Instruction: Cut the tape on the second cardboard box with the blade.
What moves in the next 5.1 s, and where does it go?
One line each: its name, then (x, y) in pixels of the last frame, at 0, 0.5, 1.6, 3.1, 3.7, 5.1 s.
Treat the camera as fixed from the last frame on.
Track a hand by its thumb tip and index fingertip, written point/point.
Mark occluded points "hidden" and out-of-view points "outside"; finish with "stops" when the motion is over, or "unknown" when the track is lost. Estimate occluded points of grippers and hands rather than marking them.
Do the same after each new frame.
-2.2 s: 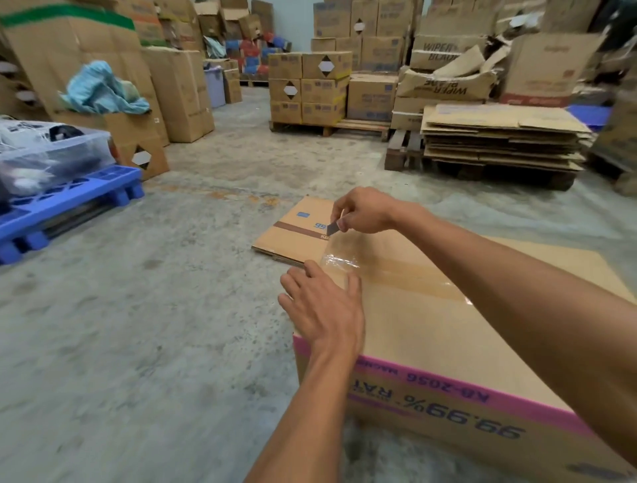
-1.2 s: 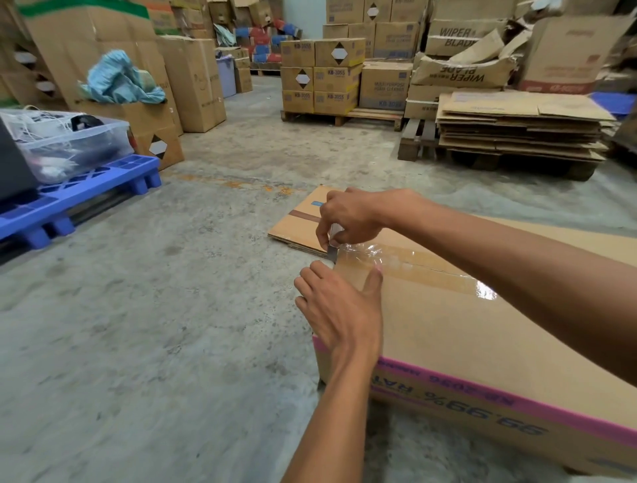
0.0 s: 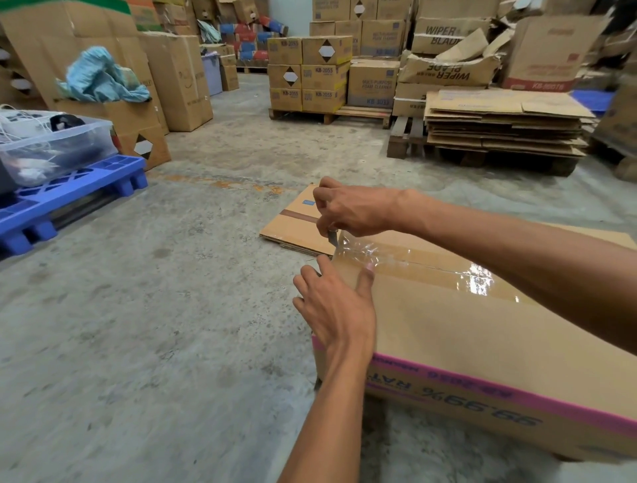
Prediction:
small metal cutter blade: (332, 237) (341, 213) (307, 244) (307, 247) (310, 248) (327, 253)
cardboard box with pink stripe: (473, 334) (474, 328) (443, 326) (446, 330) (451, 332) (355, 313)
left hand: (371, 261)/(328, 264) (364, 259)/(329, 265) (296, 254)/(296, 267) (295, 255)/(296, 269) (296, 258)/(297, 270) (289, 246)/(276, 223)
right hand: (327, 229)/(326, 238) (338, 204)/(333, 207) (311, 234)/(304, 236) (317, 238)/(310, 239) (317, 237)/(311, 241) (331, 242)/(331, 244)

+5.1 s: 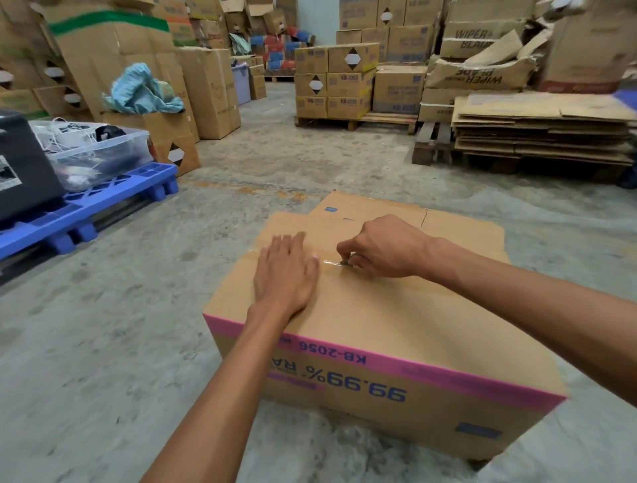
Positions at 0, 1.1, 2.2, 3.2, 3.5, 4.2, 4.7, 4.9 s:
small metal cutter blade: (345, 262) (475, 283) (542, 288) (530, 277) (526, 274) (583, 362) (564, 449) outside
cardboard box with pink stripe: (373, 324) (354, 316) (354, 312) (346, 306) (345, 305) (343, 310) stops
left hand: (308, 254)/(296, 230) (387, 275)/(387, 250) (473, 292)/(450, 258) (460, 287)/(438, 254) (460, 287)/(438, 256) (454, 284)/(436, 255) (466, 289)/(445, 259) (466, 288)/(444, 259)
right hand: (350, 251)/(350, 253) (466, 273)/(463, 270) (533, 284)/(527, 279) (518, 278)/(510, 286) (515, 272)/(515, 286) (550, 352)/(574, 371) (574, 458)/(553, 435) outside

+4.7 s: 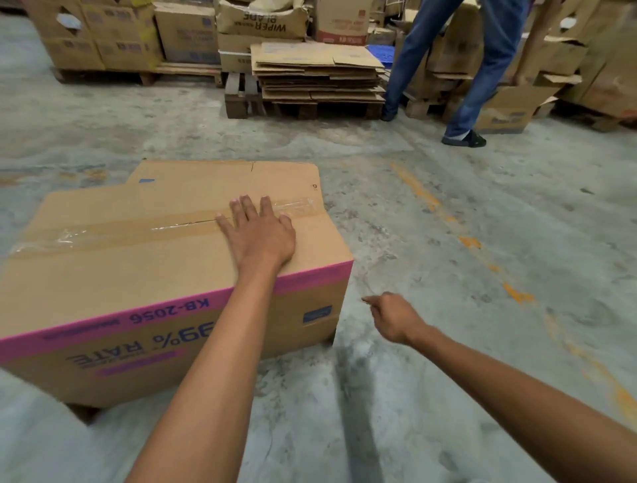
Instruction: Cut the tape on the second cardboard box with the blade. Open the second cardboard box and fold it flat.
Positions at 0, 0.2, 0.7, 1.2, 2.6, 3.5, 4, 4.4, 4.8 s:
small metal cutter blade: (366, 301) (357, 356) (364, 360) stops
cardboard box with pink stripe: (174, 279) (174, 276) (171, 274) (201, 283) (217, 240) (200, 272) (203, 329) (198, 320) (195, 310)
left hand: (281, 214)/(260, 195) (281, 214)/(260, 195) (209, 207)/(198, 191) (22, 224)/outside (78, 192)/(82, 202) (63, 349)/(69, 331) (108, 421)/(91, 453) (111, 431)/(46, 432) (81, 396)/(99, 358)
right hand: (376, 305)/(366, 298) (371, 380)/(362, 347) (348, 210)/(343, 231) (294, 184)/(311, 207) (286, 160)/(291, 164) (342, 310)/(296, 306) (291, 398)/(263, 364) (273, 383)/(236, 341) (260, 360)/(239, 313)

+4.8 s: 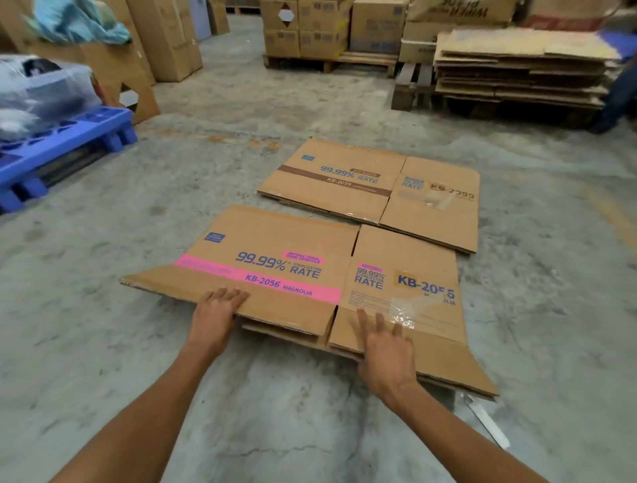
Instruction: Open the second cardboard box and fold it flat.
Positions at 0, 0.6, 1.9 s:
cardboard box with pink stripe: (323, 289) (274, 169) (380, 181)
left hand: (225, 322)/(244, 298) (177, 152)/(193, 144) (340, 194)/(321, 197)
right hand: (368, 363)/(361, 308) (409, 184)/(348, 155) (391, 195)/(393, 196)

